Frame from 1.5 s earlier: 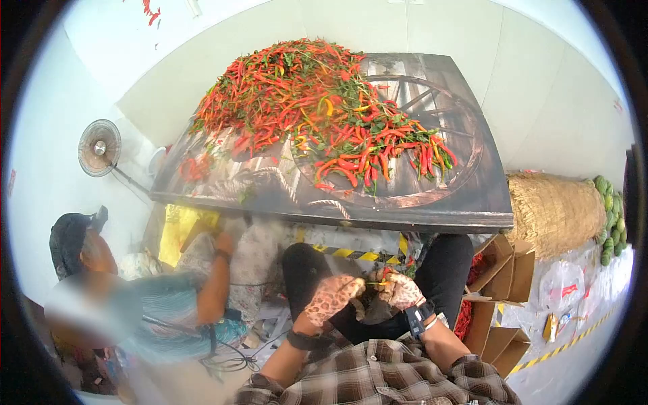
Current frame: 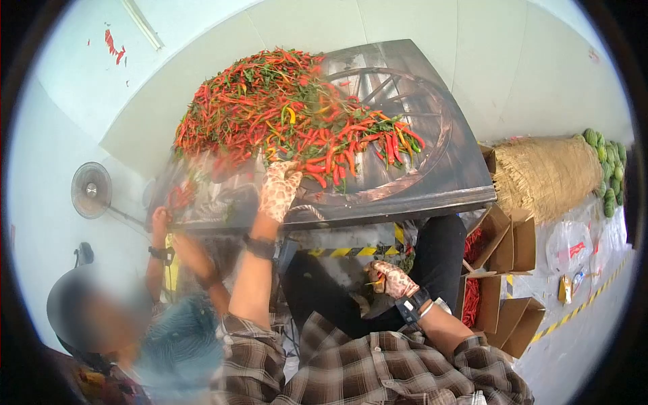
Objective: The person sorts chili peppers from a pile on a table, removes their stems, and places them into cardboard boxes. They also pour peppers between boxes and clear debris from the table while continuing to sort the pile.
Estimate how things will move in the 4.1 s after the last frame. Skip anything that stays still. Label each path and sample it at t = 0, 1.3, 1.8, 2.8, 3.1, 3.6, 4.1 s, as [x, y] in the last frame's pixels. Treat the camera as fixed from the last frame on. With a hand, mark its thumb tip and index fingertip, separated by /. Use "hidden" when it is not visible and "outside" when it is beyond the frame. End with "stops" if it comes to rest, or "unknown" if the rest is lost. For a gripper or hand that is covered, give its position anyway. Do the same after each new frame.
red chili pepper: hidden hidden hidden hidden hidden [281, 164] [313, 223]
left hand: [299, 172]/[293, 163] [338, 263]/[339, 259] [341, 262]/[342, 259] [292, 179]/[290, 168] [300, 158]/[295, 148] [277, 173]/[279, 171] [305, 236]/[308, 233]

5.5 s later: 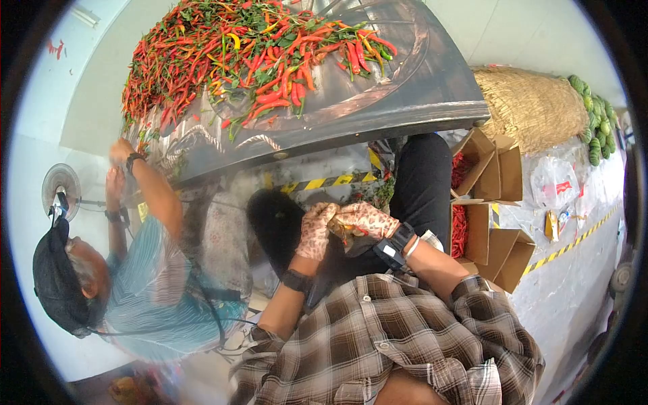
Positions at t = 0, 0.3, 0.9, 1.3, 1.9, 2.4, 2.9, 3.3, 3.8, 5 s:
handful of red and orange chili peppers: [350, 228] [360, 225] [367, 211] [363, 210] [361, 210] [359, 212] [363, 216] [353, 221] [361, 213] [363, 212]
slender red chili pepper: hidden hidden hidden hidden [220, 120] [247, 132] [320, 201] [344, 217] hidden hidden
left hand: [331, 206]/[335, 208] [320, 203]/[322, 202] [251, 165]/[253, 157] [238, 126]/[234, 122] [222, 127]/[222, 124] [237, 153]/[236, 146] [306, 212]/[311, 213] [336, 220]/[337, 223] [345, 222]/[348, 220] [265, 121]/[253, 110]
right hand: [339, 218]/[335, 222] [348, 209]/[343, 216] [366, 184]/[357, 193] [360, 193]/[344, 197] [355, 195]/[341, 198] [354, 197]/[342, 198] [354, 197]/[342, 198] [349, 207]/[339, 208] [353, 209]/[347, 200] [360, 189]/[350, 194]

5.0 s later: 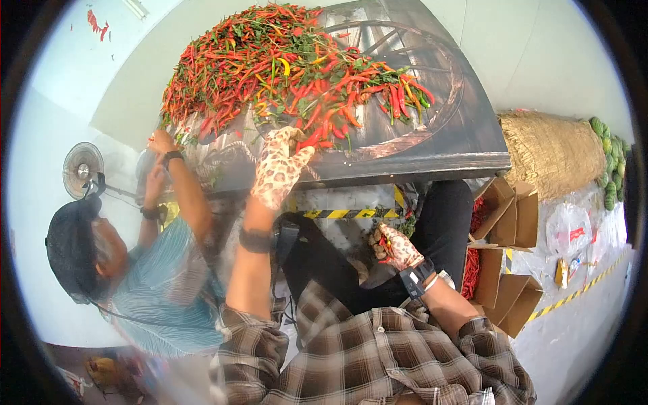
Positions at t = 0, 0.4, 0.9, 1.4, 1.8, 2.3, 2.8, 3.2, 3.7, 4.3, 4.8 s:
handful of red and orange chili peppers: [384, 246] [384, 245] [383, 247] [379, 257] [379, 251] [415, 230] [495, 234] [505, 227] hidden hidden hidden
orange-red chili pepper: hidden [279, 134] [301, 195] [373, 248] hidden hidden hidden hidden hidden hidden hidden
left hand: [307, 149]/[298, 137] [269, 133]/[273, 131] [289, 199]/[297, 192] [370, 259]/[369, 251] [333, 213]/[333, 200] [293, 133]/[288, 121] [284, 140]/[282, 125] [296, 135]/[290, 124] [292, 139]/[289, 126] [293, 137]/[288, 125] [285, 140]/[286, 125]
right hand: [384, 225]/[374, 228] [384, 225]/[376, 233] [382, 228]/[373, 235] [373, 234]/[361, 240] [377, 230]/[362, 238] [422, 208]/[404, 209] [510, 220]/[500, 213] [517, 216]/[508, 210] [506, 215]/[502, 212] [499, 210]/[483, 215] [400, 63]/[390, 69]

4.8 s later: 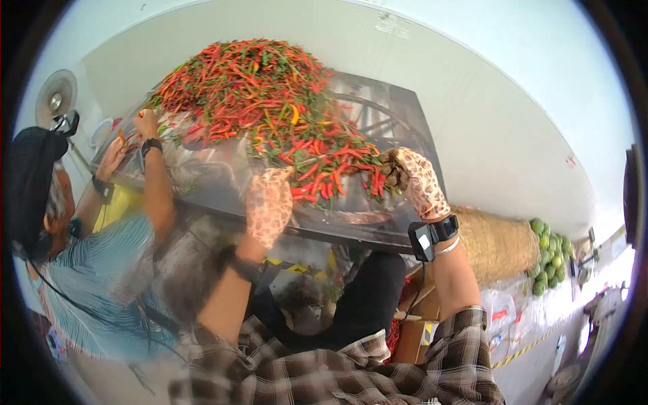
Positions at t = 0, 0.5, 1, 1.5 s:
left hand: [283, 183]/[288, 170] [285, 184]/[290, 174] [296, 175]/[306, 165] [269, 159]/[274, 145]
right hand: [400, 157]/[389, 158] [405, 134]/[393, 136] [393, 138]/[386, 140] [392, 138]/[384, 140]

